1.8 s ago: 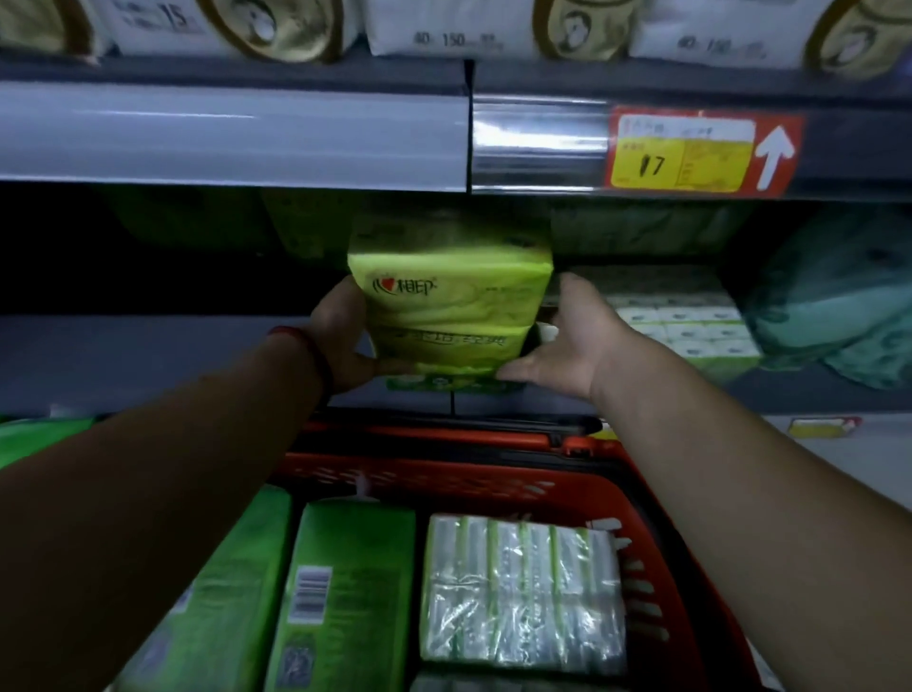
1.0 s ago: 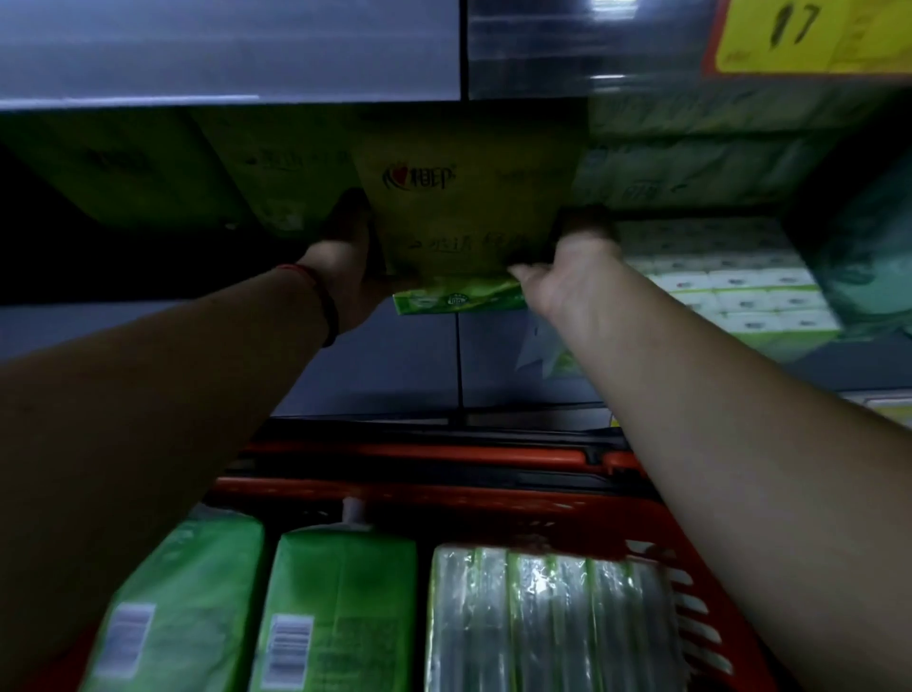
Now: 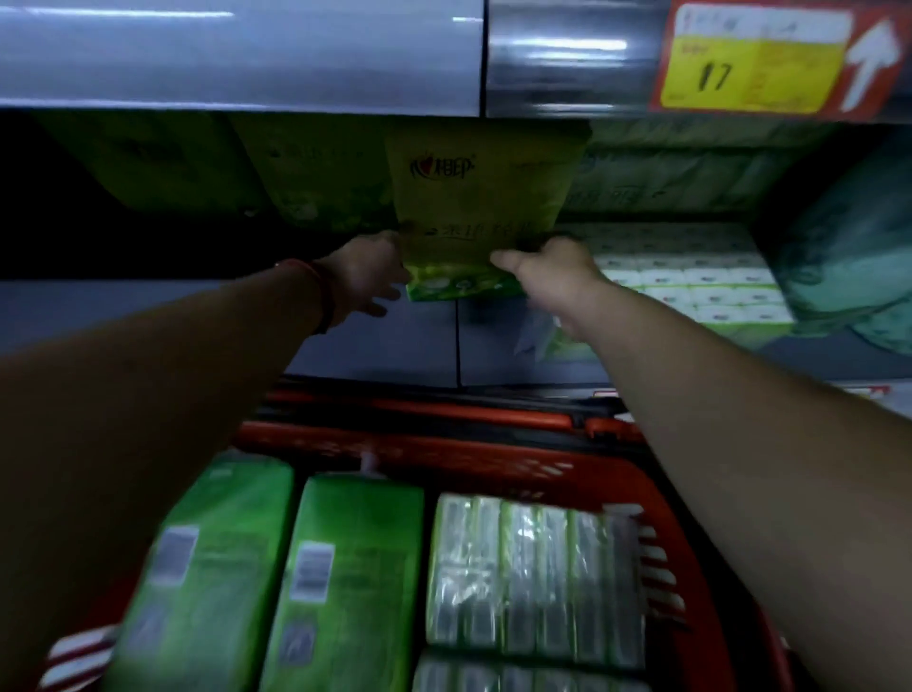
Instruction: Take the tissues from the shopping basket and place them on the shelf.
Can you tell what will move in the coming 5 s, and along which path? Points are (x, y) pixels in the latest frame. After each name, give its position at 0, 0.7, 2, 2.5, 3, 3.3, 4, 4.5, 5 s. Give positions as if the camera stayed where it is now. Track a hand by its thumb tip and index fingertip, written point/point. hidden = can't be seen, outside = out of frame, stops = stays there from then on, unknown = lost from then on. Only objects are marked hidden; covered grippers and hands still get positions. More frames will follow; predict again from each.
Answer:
yellow-green tissue pack: (477, 207) (441, 221) stops
green and white pocket tissue multipack: (530, 676) (530, 676) (514, 664) (518, 650) (297, 402) (324, 444) (351, 439) (355, 381) (325, 375)
left hand: (412, 238)/(416, 249) (525, 677)/(508, 520) outside/(483, 641) outside/(263, 412) outside outside/(63, 496) outside/(62, 512) outside/(25, 450) outside
right hand: (489, 251)/(517, 251) outside/(524, 545) outside/(494, 656) outside/(786, 435) (663, 635)/(589, 472) (534, 516)/(491, 499) (588, 518)/(544, 491) (647, 498)/(576, 444) outside/(571, 431)

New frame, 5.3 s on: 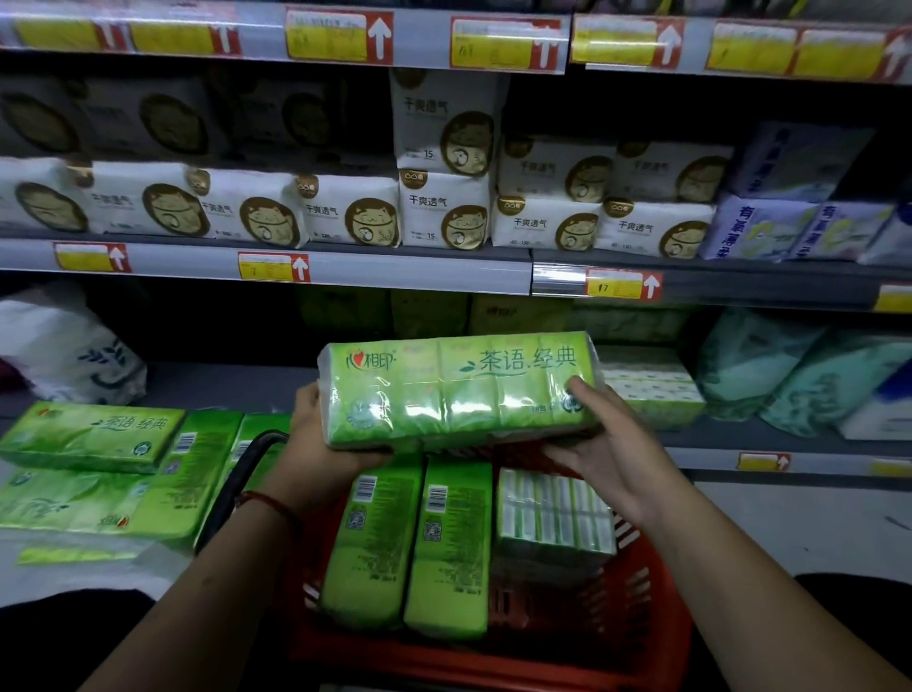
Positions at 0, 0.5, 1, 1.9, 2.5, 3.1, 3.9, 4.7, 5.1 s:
green and white pocket tissue multipack: (459, 390) (467, 408) (443, 379) (473, 352) (480, 375) (479, 378) (663, 358) (651, 370) (644, 361)
left hand: (387, 462)/(345, 393) (418, 466)/(373, 350) (494, 417)/(447, 309) (405, 395)/(378, 315) (400, 392)/(386, 380) (402, 383)/(391, 373) (587, 387)/(578, 357) (578, 380)/(574, 363) (573, 368)/(566, 377)
right hand: (571, 374)/(577, 361) (554, 404)/(561, 385) (591, 380)/(578, 373) (526, 420)/(575, 342) (580, 385)/(634, 340) (557, 388)/(577, 353) (728, 390)/(767, 338) (697, 407)/(733, 377) (683, 389)/(726, 369)

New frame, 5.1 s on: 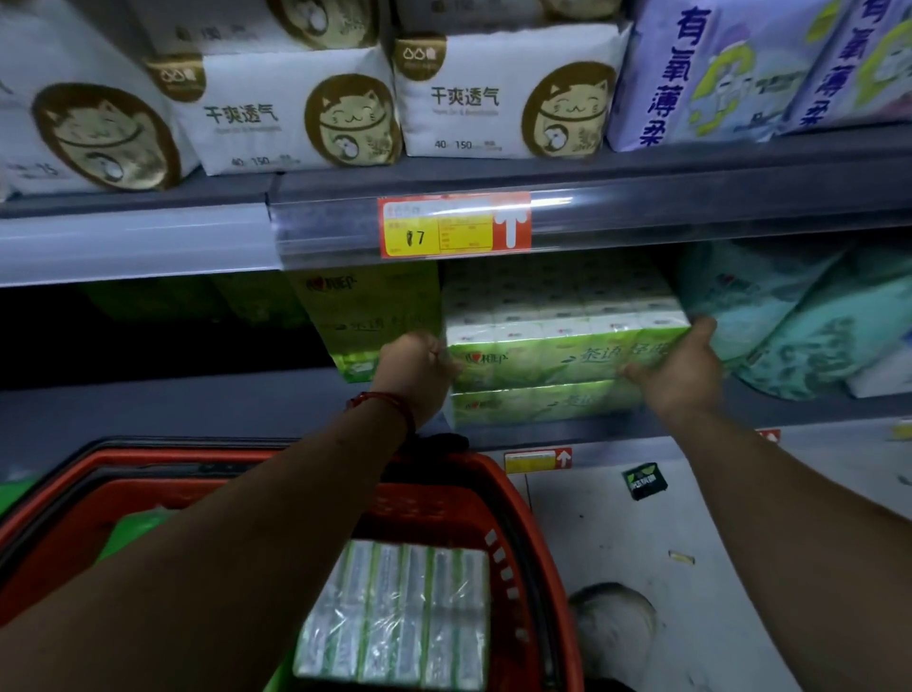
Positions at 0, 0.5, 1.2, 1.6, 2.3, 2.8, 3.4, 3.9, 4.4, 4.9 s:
green and white pocket tissue multipack: (395, 615) (395, 615) (395, 615) (395, 615) (401, 608) (398, 580) (128, 466) outside outside outside
left hand: (455, 357)/(437, 375) (470, 397)/(470, 398) (439, 415)/(435, 369) (352, 546)/(367, 459) (352, 659)/(373, 510) (362, 664)/(368, 500) outside outside outside outside
right hand: (624, 366)/(686, 329) (618, 384)/(614, 352) (617, 381)/(625, 380) (469, 496)/(472, 401) (452, 671)/(416, 522) (439, 659)/(405, 488) (343, 468)/(440, 434) outside/(150, 405) (76, 461)/(184, 422) (189, 446)/(200, 475)

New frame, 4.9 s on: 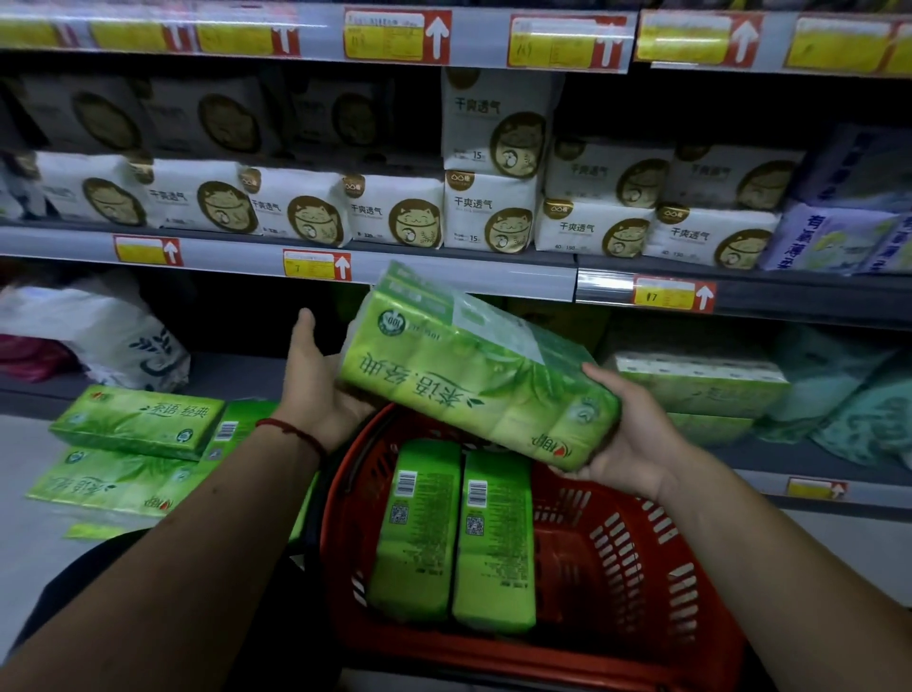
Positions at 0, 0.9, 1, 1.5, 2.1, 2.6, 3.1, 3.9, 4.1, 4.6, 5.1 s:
green and white pocket tissue multipack: (482, 371) (436, 390) (426, 393) (390, 406) (484, 411) (490, 416) (485, 409) (511, 396) (558, 379) (705, 370) (749, 370)
left hand: (313, 309)/(391, 331) (428, 343)/(415, 369) (420, 342)/(384, 374) (428, 374)/(361, 320) (475, 486)/(443, 353) (427, 476)/(450, 358) (430, 453)/(349, 332) (440, 414)/(424, 370) (474, 407)/(469, 363) (606, 399)/(604, 348) (670, 386)/(647, 346)
right hand: (573, 371)/(549, 393) (513, 407)/(500, 414) (499, 424)/(492, 429) (508, 437)/(506, 436) (570, 376)/(564, 399) (595, 356)/(560, 419) (569, 385)/(554, 421) (560, 428)/(571, 390) (617, 426)/(630, 373) (758, 431)/(794, 362) (784, 418)/(826, 373)

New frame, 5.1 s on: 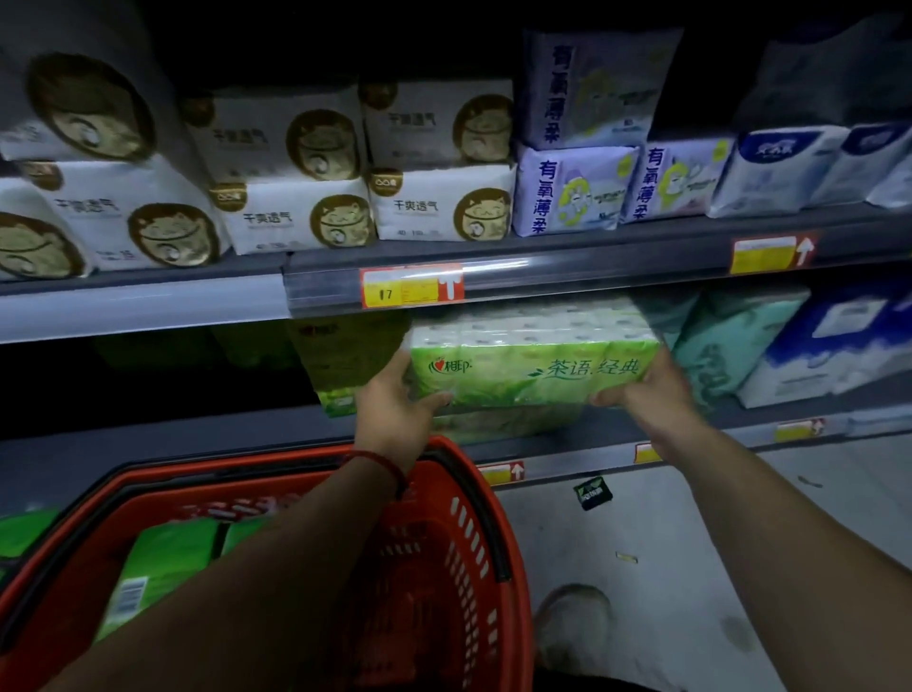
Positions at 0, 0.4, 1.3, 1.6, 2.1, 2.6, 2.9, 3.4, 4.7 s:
green and white pocket tissue multipack: (530, 357) (520, 332) (516, 332) (508, 338) stops
large bright green six-pack of tissues: (245, 537) (245, 537) (245, 537) (245, 537) (245, 537) (244, 647) (293, 633) (249, 640) (296, 617)
left hand: (452, 392)/(424, 347) (447, 358)/(419, 356) (439, 383)/(426, 386) (395, 415)/(382, 372) (229, 499)/(222, 439) (278, 678)/(250, 605) outside/(316, 584) (302, 665)/(242, 586) (193, 652)/(196, 473)
right hand: (585, 402)/(626, 337) (567, 349)/(600, 326) (568, 363)/(633, 326) (548, 384)/(603, 347) (314, 514)/(323, 418) (300, 647)/(259, 585) (336, 624)/(309, 568) (324, 664)/(286, 569) (283, 638)/(323, 492)

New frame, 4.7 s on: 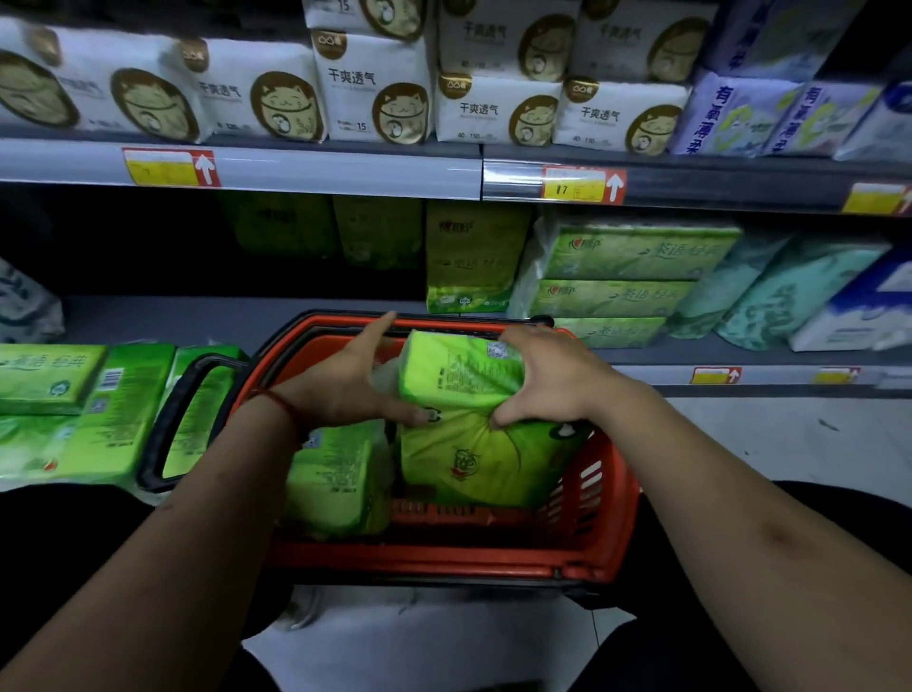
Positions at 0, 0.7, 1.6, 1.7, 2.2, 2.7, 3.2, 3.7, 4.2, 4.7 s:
large bright green six-pack of tissues: (484, 418) (456, 365) (387, 264) (392, 261) (354, 239) (356, 244) (334, 312) (349, 303) (338, 298) (302, 230)
left hand: (427, 423)/(398, 314) (417, 361)/(397, 318) (321, 244)/(335, 242) (321, 235)/(335, 235) (261, 215)/(307, 221) (280, 218)/(259, 236) (230, 257)/(260, 291) (219, 260)/(255, 263) (168, 205)/(234, 230) (113, 180)/(172, 175)
right hand: (488, 423)/(497, 340) (511, 301)/(550, 230) (454, 234)/(448, 241) (456, 233)/(450, 237) (436, 236)/(438, 209) (368, 282)/(424, 147) (381, 383)/(327, 268) (437, 253)/(437, 297) (445, 306)/(442, 268) (463, 208)/(437, 228)

